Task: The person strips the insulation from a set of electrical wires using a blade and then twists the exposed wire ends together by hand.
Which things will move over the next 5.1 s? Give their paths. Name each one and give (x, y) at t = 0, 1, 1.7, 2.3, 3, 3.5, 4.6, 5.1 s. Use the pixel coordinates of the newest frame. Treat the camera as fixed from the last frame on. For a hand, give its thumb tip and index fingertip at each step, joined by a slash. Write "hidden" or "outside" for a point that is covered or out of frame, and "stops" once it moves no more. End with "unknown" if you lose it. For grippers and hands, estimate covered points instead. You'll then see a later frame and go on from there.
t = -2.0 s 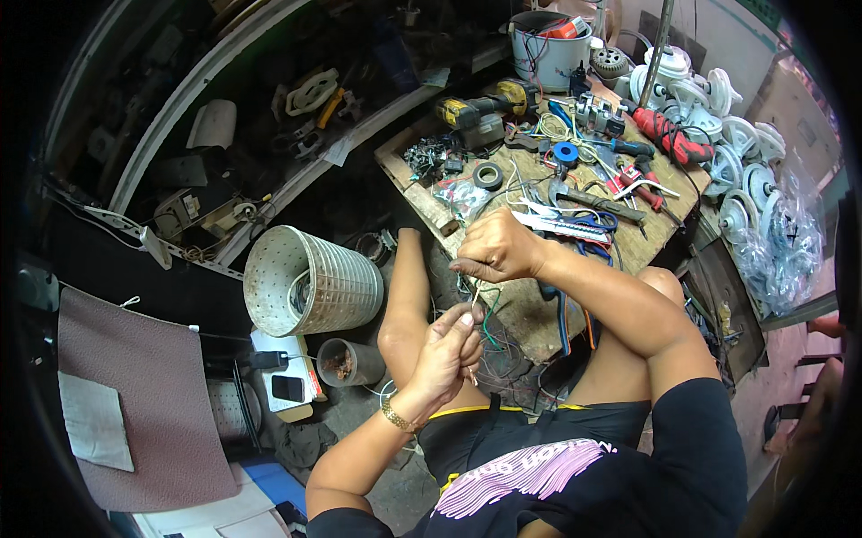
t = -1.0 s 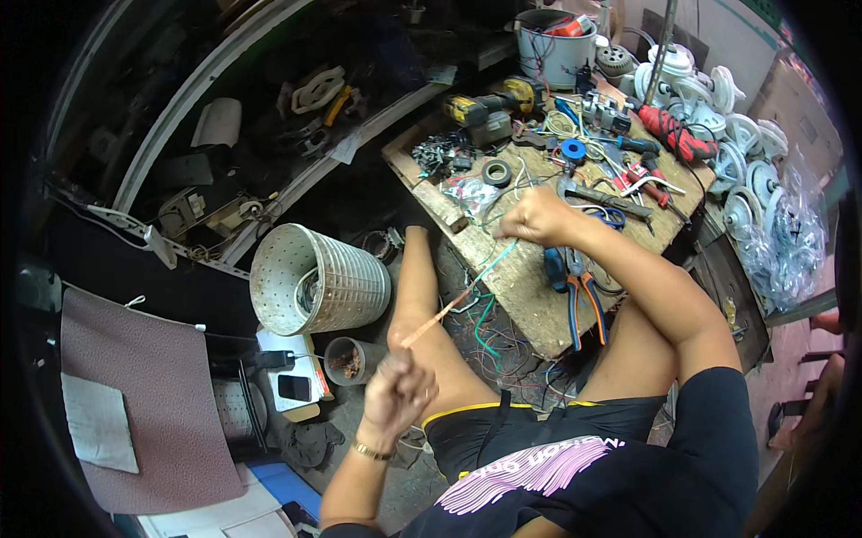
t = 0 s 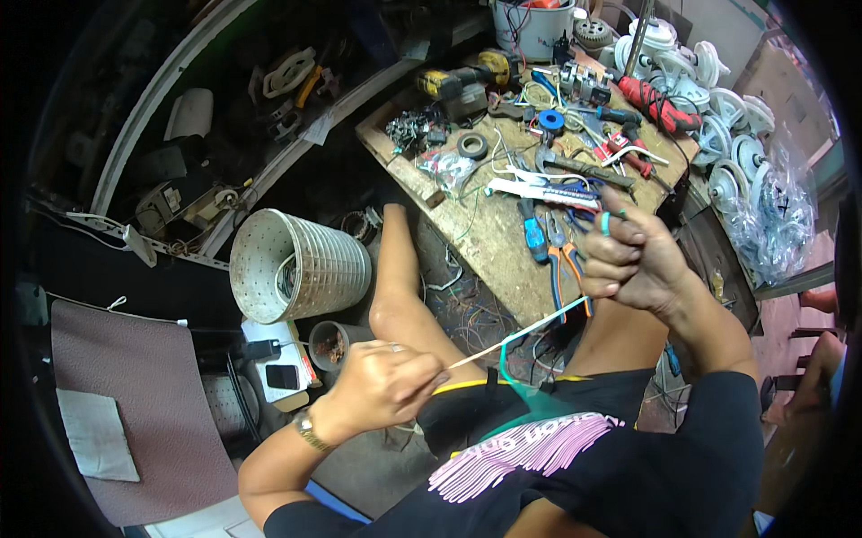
green insulated copper wire: (510, 338) hidden (397, 240) (375, 230) (457, 258) (464, 268) (471, 269) (453, 264)
left hand: (444, 386)/(434, 386) (257, 382)/(258, 396) (387, 221)/(386, 235) (306, 224)/(309, 237) (432, 285)/(419, 262) (457, 276)/(460, 275) (468, 272)/(468, 275) (454, 269)/(455, 273)
right hand: (605, 195)/(643, 251) (782, 133)/(774, 138) (549, 109)/(550, 95) (473, 244)/(456, 259) (487, 266)/(477, 233) (487, 277)/(481, 261) (573, 224)/(586, 212) (571, 185)/(571, 176)

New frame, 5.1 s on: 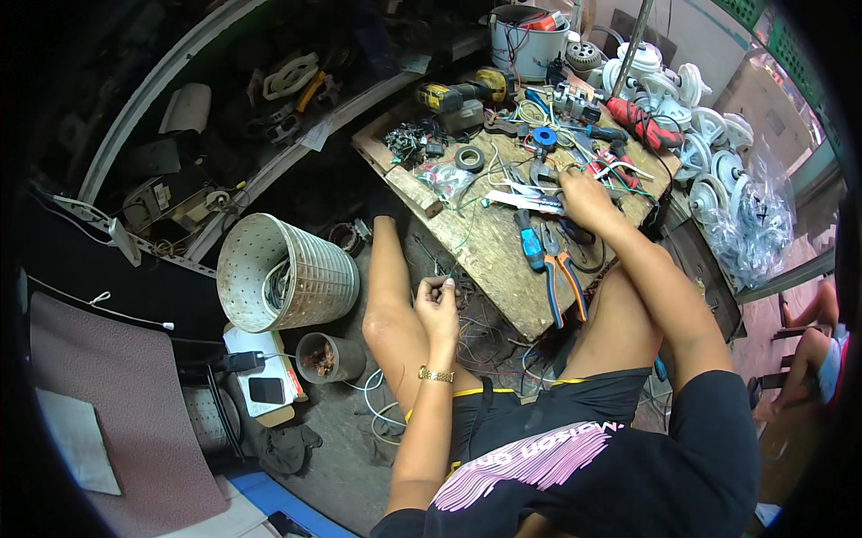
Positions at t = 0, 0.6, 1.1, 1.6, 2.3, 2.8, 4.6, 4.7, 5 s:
green insulated copper wire: (448, 273) (458, 256) (451, 246) (441, 234) (496, 198) (494, 197) (458, 250) (456, 253) (460, 246)
blue-handled scissors: (559, 213) (554, 212) (556, 202) (589, 192) (548, 198) (554, 188) (543, 178) stops
red and grey utility knife: (532, 203) (536, 210) (550, 219) (550, 219) (550, 219) (550, 219) (481, 233) (479, 236) (471, 250)
left hand: (450, 279)/(451, 282) (456, 261)/(458, 262) (448, 254)/(451, 255) (440, 239)/(443, 241) (494, 195)/(494, 195) (493, 198)/(495, 201) (461, 255)/(457, 250) (460, 255)/(456, 249) (459, 263)/(445, 254)
right hand: (563, 197)/(563, 188) (571, 214)/(562, 197) (586, 206)/(580, 203) (601, 219)/(582, 192) (562, 224)/(549, 193) (564, 209)/(554, 189) (474, 250)/(470, 212) (476, 249)/(471, 209) (473, 265)/(463, 227)

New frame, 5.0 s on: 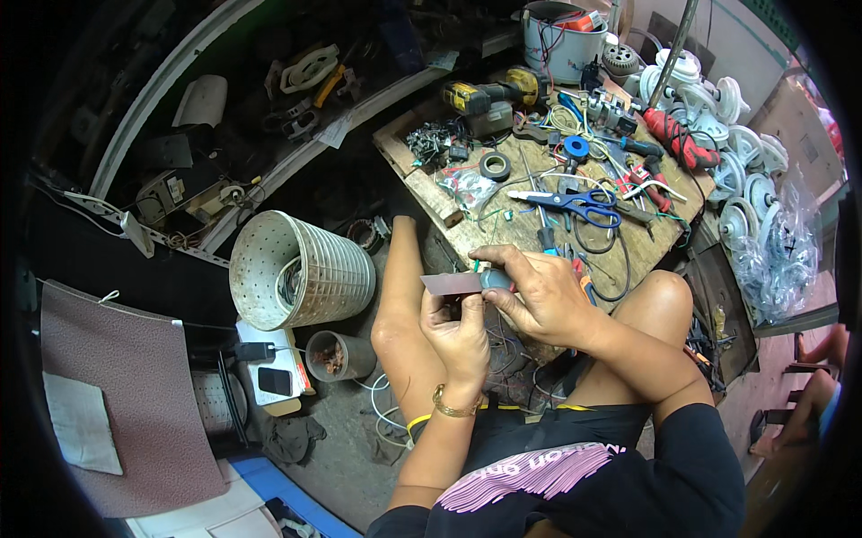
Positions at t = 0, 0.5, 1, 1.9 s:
green insulated copper wire: (477, 270) (478, 275) (482, 277) (481, 292)
red and grey utility knife: (488, 281) (491, 284) (495, 287) (566, 197)
left hand: (474, 289)/(461, 277) (478, 296)/(464, 282) (481, 296)/(471, 289) (478, 300)/(478, 301)
right hand: (488, 295)/(482, 254) (491, 298)/(483, 259) (494, 297)/(484, 260) (544, 217)/(551, 154)

